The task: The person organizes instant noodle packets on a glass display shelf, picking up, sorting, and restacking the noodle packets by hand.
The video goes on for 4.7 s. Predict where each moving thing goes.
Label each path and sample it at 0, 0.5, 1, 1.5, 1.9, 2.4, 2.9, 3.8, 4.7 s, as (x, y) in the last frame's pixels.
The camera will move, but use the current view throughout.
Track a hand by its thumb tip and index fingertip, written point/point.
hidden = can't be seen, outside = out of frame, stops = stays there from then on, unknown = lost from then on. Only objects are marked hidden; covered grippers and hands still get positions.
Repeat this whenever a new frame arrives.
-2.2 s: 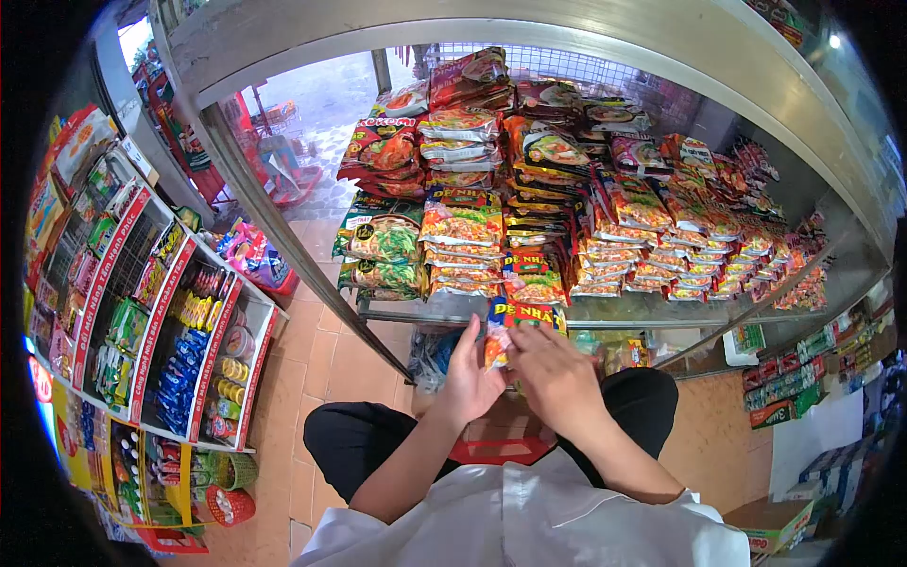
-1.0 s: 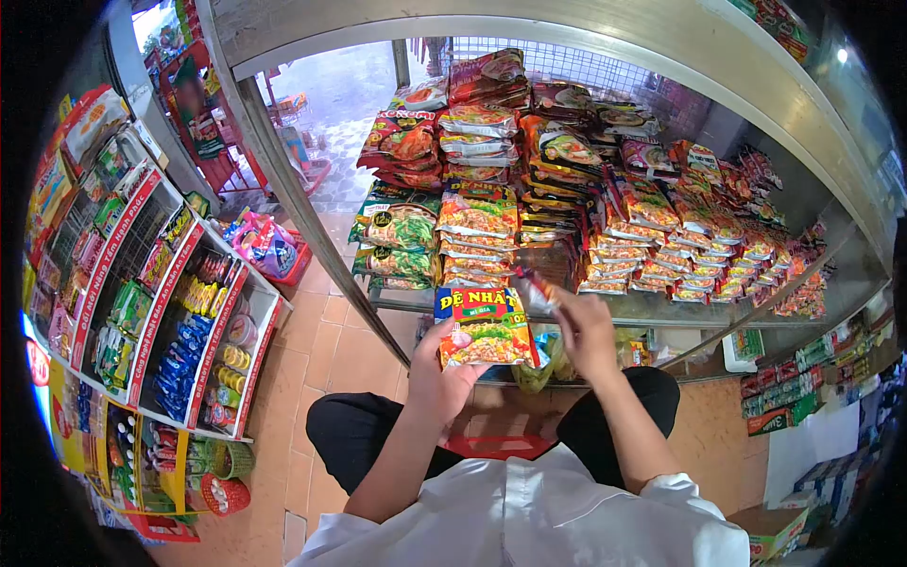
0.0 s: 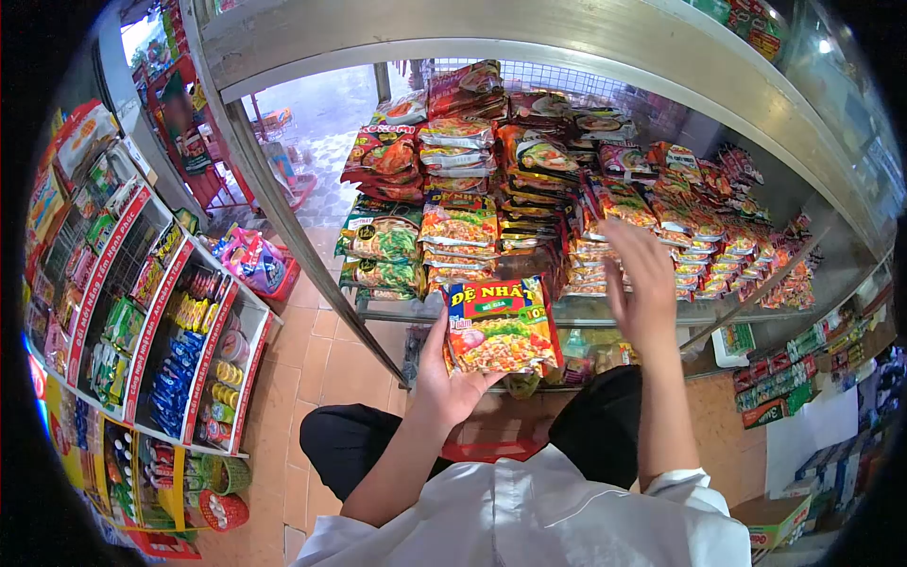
bunch of Đệ Nhất noodle packets: (499, 329) (510, 333) (506, 328) (511, 316) (501, 319) (513, 318) (532, 333) (491, 333) (458, 159)
Đệ Nhất noodle packet: (624, 203) (604, 212) (512, 319) (513, 309) (510, 314) hidden hidden hidden hidden
Đệ Nhất noodle packet: hidden hidden (612, 218) (602, 218) (599, 221) (521, 312) (535, 327) (489, 327) (454, 147)
left hand: (445, 311)/(485, 303) (460, 314)/(498, 304) (456, 318)/(496, 303) (447, 309)/(494, 293) (444, 315)/(489, 298) (452, 325)/(494, 311) (477, 341)/(500, 321) (426, 364)/(438, 333) (431, 162)/(407, 136)
right hand: (613, 262)/(605, 227) (626, 234)/(624, 212) (546, 365)/(538, 324) (617, 239)/(618, 208) (627, 231)/(630, 223) (550, 370)/(545, 343) (583, 366)/(584, 296) (534, 359)/(539, 295) (475, 165)/(493, 135)

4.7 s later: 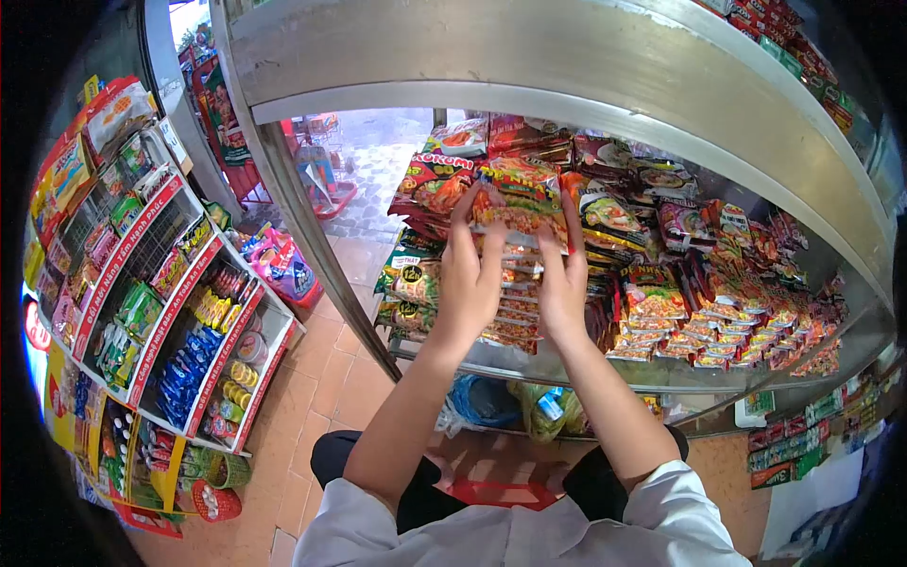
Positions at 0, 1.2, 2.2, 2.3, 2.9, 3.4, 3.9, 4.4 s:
left hand: (498, 220)/(472, 182) (561, 249)/(542, 195) (553, 233)/(561, 188) (562, 240)/(558, 185) (524, 407)/(518, 380) (588, 408)/(586, 378) (611, 324)/(599, 304) (598, 302)/(605, 287)
right hand: (546, 228)/(565, 192) (581, 246)/(576, 215) (672, 360)/(625, 374) (670, 349)/(628, 355) (664, 306)/(628, 303) (671, 306)/(636, 294) (656, 342)/(631, 356) (681, 333)/(660, 327)

